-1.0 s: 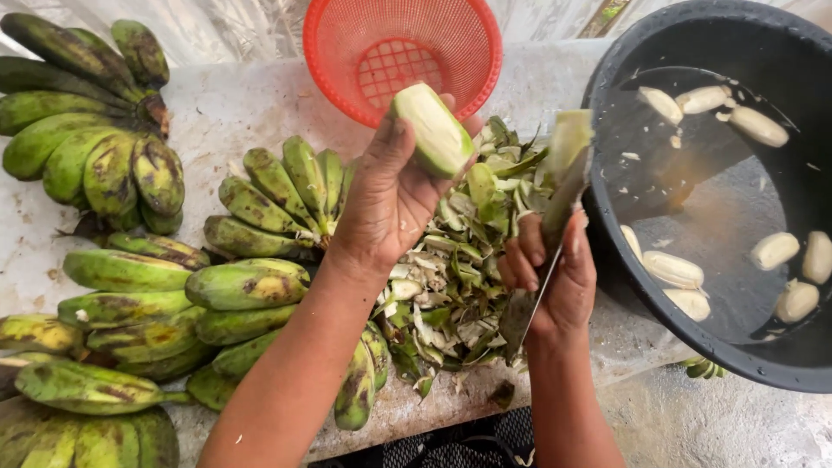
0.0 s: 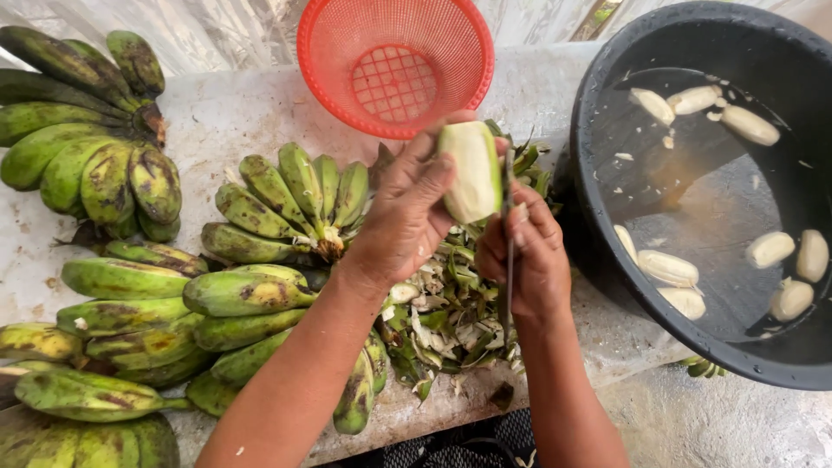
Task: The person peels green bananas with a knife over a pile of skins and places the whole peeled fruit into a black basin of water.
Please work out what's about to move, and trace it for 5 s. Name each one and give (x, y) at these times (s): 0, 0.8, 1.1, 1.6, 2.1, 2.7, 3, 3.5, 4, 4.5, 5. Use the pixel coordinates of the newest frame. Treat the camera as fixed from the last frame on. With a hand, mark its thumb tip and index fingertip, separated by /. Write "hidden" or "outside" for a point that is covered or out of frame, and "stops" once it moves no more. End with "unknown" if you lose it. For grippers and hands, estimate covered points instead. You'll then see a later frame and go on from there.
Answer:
partly peeled green banana: (471, 170) (474, 161) (476, 163) (478, 165) (476, 172) (474, 172) (475, 177) (472, 175) (469, 176) (479, 182) (482, 189)
kitchen knife: (508, 247) (506, 238) (503, 235) (509, 238) (507, 239) (502, 247) (506, 250) (516, 253) (504, 254) (526, 262) (522, 260)
left hand: (445, 155)/(467, 114) (479, 180)/(480, 134) (485, 186)/(486, 142) (479, 179)/(478, 133) (485, 191)/(482, 144) (472, 178)/(470, 137) (477, 186)/(476, 143) (469, 177)/(471, 139) (453, 171)/(466, 139) (466, 180)/(480, 138) (470, 189)/(485, 147)
right hand: (513, 216)/(499, 181) (496, 220)/(516, 154) (499, 215)/(512, 164) (506, 220)/(509, 158) (509, 214)/(505, 168) (500, 239)/(502, 180) (505, 232)/(506, 185) (531, 229)/(505, 183) (499, 244)/(503, 191) (549, 222)/(499, 225) (525, 239)/(506, 203)

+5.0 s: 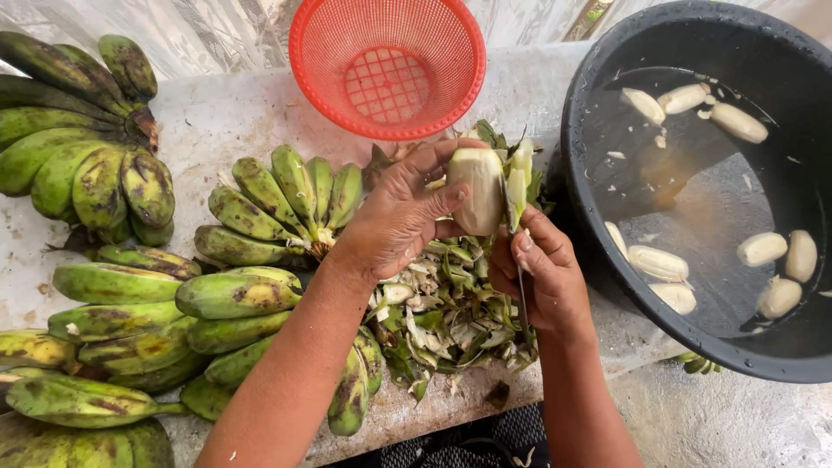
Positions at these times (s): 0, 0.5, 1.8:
partly peeled green banana: (476, 190) (480, 196) (433, 143)
kitchen knife: (517, 260) (522, 263) (550, 267)
left hand: (464, 191)/(479, 149) (477, 203)/(489, 153) (408, 142)/(423, 115)
right hand: (520, 239)/(502, 204) (537, 234)/(515, 204) (571, 238)/(543, 187)

